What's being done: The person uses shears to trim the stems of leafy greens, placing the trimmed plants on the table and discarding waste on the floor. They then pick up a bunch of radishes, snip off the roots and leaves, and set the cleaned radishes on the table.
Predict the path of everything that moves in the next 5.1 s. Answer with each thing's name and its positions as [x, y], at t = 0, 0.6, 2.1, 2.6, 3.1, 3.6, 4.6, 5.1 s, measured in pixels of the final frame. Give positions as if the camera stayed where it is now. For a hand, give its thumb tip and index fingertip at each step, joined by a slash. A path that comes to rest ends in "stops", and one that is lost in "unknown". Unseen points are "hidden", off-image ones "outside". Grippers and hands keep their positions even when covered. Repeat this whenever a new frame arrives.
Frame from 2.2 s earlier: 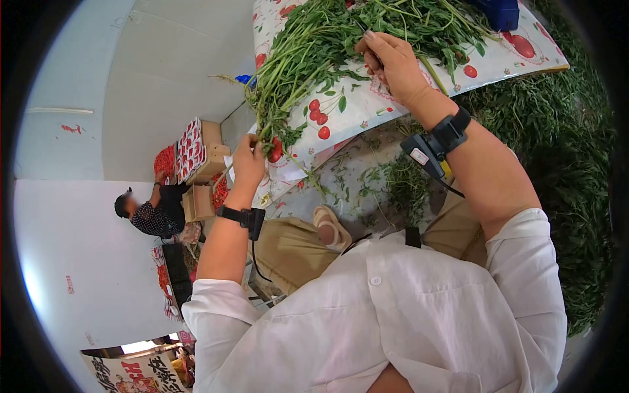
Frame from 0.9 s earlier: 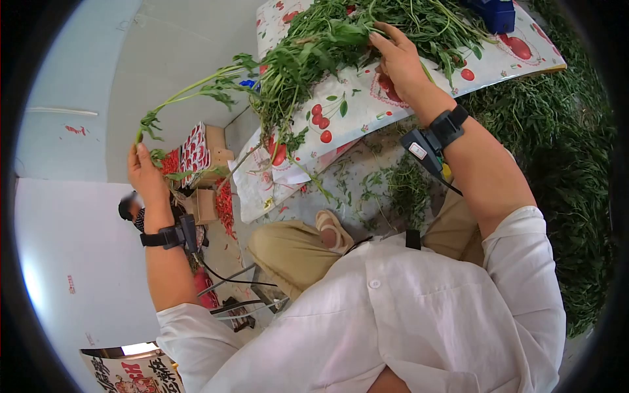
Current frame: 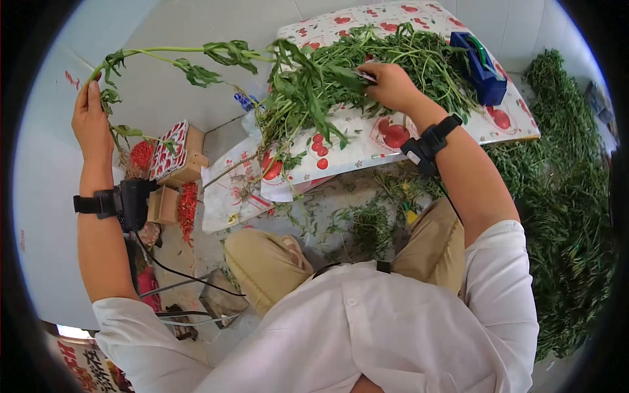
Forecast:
small pink-handled shears: [366, 78] hidden [385, 177] [368, 172] [368, 163] [364, 156] [311, 181] [315, 176]
long branching leafy green stem: [187, 49] [166, 31] [314, 160] [306, 160] [302, 159] [303, 160] [303, 155] [312, 151]
pile of trimmed leafy greens: [418, 67] [410, 68] [424, 79] stops
left hand: [93, 83]/[100, 74] [79, 96]/[86, 88] [242, 183]/[240, 175] [243, 185]/[241, 177] [242, 189]/[240, 179] [246, 192]/[244, 183] [259, 187]/[258, 179] [266, 185]/[267, 175]
right hand: [366, 88]/[360, 70] [431, 52]/[435, 47] [384, 164]/[375, 175] [366, 156]/[358, 169] [365, 147]/[356, 161] [363, 144]/[357, 157] [309, 169]/[299, 183] [310, 161]/[304, 177]

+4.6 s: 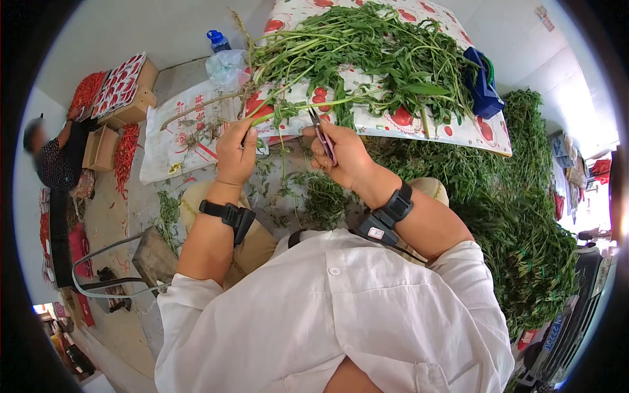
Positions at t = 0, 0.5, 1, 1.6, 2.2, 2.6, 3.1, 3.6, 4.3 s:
small pink-handled shears: [322, 136] [326, 131] [353, 115] hidden hidden [362, 137] [351, 137] [351, 140] [390, 105]
long branching leafy green stem: [319, 104] [332, 102] [354, 90] [365, 91] [351, 104] [359, 97] [369, 104] [369, 103] [380, 88]
left hand: [256, 129]/[253, 120] [264, 128]/[266, 117] [306, 123]/[305, 112] [341, 121]/[344, 111] [320, 139]/[315, 134] [326, 122]/[321, 122] [332, 126]/[330, 120] [332, 125]/[332, 118] [349, 149]/[347, 141]
right hand: [325, 121]/[306, 135] [325, 113]/[311, 129] [356, 102]/[347, 112] [365, 108]/[363, 112] [373, 87]/[374, 89] [369, 123]/[359, 131] [353, 123]/[349, 139] [351, 123]/[349, 138] [380, 105]/[375, 109]

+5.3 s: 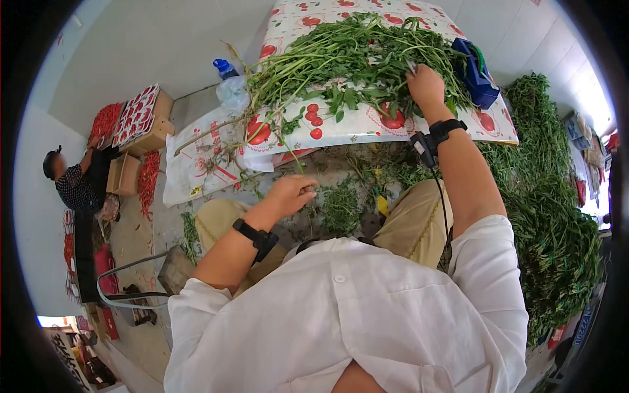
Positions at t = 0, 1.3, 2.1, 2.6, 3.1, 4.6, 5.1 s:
small pink-handled shears: [412, 68] [450, 43] [454, 61] [360, 115] [354, 122] [370, 58] [381, 99]
thin leafy green stem: [290, 100] [290, 100] [290, 100] [299, 93] [290, 93] [328, 74] [336, 88]
pile of trimmed leafy greens: [408, 71] [421, 67] [426, 75] stops
left hand: [313, 195]/[315, 184] [307, 195]/[307, 186] [275, 135]/[272, 126] [276, 120]/[272, 110] [266, 116]/[263, 111] [283, 112]/[283, 106] [294, 116]/[300, 108]
right hand: [409, 74]/[417, 76] [439, 48]/[448, 46] [446, 66]/[452, 58] [355, 124]/[358, 111] [357, 125]/[349, 125] [372, 62]/[366, 71] [380, 94]/[374, 102]

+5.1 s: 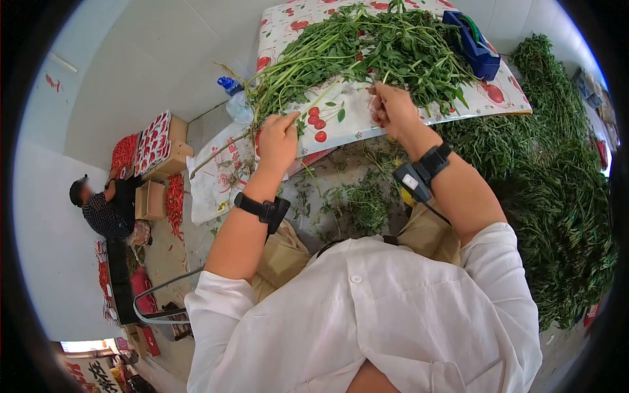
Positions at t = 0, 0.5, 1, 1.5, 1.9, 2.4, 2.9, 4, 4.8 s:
small pink-handled shears: [376, 90] [345, 122] [353, 114] [366, 110] [341, 132] [343, 128] [359, 119] [382, 119] [376, 118]
thin leafy green stem: [332, 87] [337, 86] [353, 84] [351, 86] [354, 79] [362, 80] [379, 81] stops
left hand: [293, 124]/[297, 115] [304, 120]/[298, 99] [322, 124]/[317, 104] [313, 121]/[314, 117] [316, 115]/[308, 89] [324, 117]/[316, 80] [292, 111]/[289, 83] [267, 74]/[266, 67] [255, 77]/[252, 71]
right hand: [374, 85]/[370, 95] [341, 110]/[333, 119] [352, 101]/[342, 109] [365, 99]/[354, 105] [341, 121]/[331, 129] [343, 118]/[334, 128] [359, 112]/[352, 121] [379, 108]/[370, 114] [376, 112]/[366, 118]

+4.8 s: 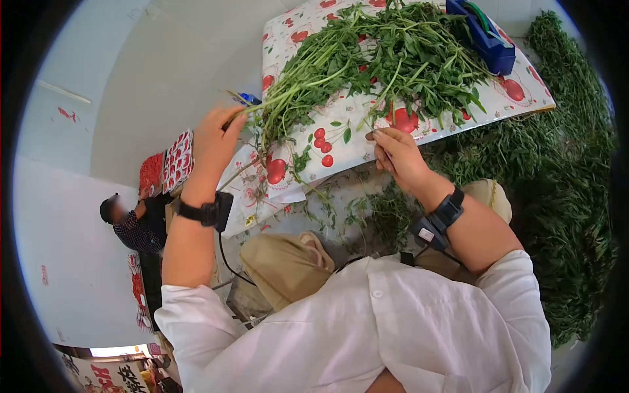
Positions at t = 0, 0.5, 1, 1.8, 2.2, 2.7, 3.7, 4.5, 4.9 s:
small pink-handled shears: [379, 140] [367, 158] [355, 165] [340, 173] [350, 162] [345, 163] [368, 128] [373, 140] [356, 142]
long curved leafy green stem: [300, 88] [304, 159] [298, 180] [312, 205] [256, 200] [298, 98] [352, 118] [339, 102] [360, 112]
left hand: [244, 115]/[242, 107] [246, 196]/[245, 188] [236, 235]/[234, 227] [239, 249]/[237, 241] [213, 233]/[211, 226] [257, 151]/[257, 141] [319, 152]/[319, 139] [308, 119]/[305, 106] [338, 134]/[324, 96]
right hand: [378, 134]/[369, 140] [366, 147]/[357, 158] [355, 154]/[346, 164] [335, 165]/[330, 177] [349, 153]/[342, 165] [352, 163]/[339, 171] [370, 123]/[358, 132] [371, 124]/[360, 134] [355, 134]/[349, 146]

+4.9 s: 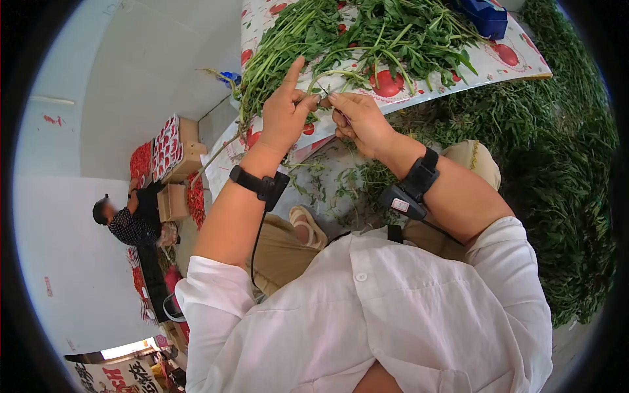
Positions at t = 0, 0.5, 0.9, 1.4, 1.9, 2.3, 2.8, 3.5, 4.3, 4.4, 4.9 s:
small pink-handled shears: [335, 105] [337, 86] [344, 78] [330, 95] [332, 84] [333, 112] [356, 95] [387, 78] [386, 78] [386, 77] [384, 54]
long curved leafy green stem: [337, 73] [338, 64] [339, 59] [347, 73] [347, 73] [353, 78] [353, 78] [361, 65] [358, 64] [358, 63] [354, 69]
left hand: [315, 99]/[297, 60] [319, 103]/[305, 72] [306, 96]/[307, 97] [313, 91]/[314, 96] [308, 88]/[308, 91] [216, 128]/[213, 126] [252, 129]/[248, 118] [353, 96]/[345, 84] [356, 106]/[344, 102] [354, 107]/[344, 102] [325, 116]/[330, 106]
right hand: [332, 96]/[327, 110] [339, 81]/[330, 96] [346, 77]/[335, 89] [331, 95]/[326, 109] [336, 82]/[328, 97] [332, 104]/[328, 120] [356, 81]/[342, 95] [388, 61]/[371, 69] [388, 61]/[369, 70] [388, 62]/[370, 70] [378, 60]/[378, 62]

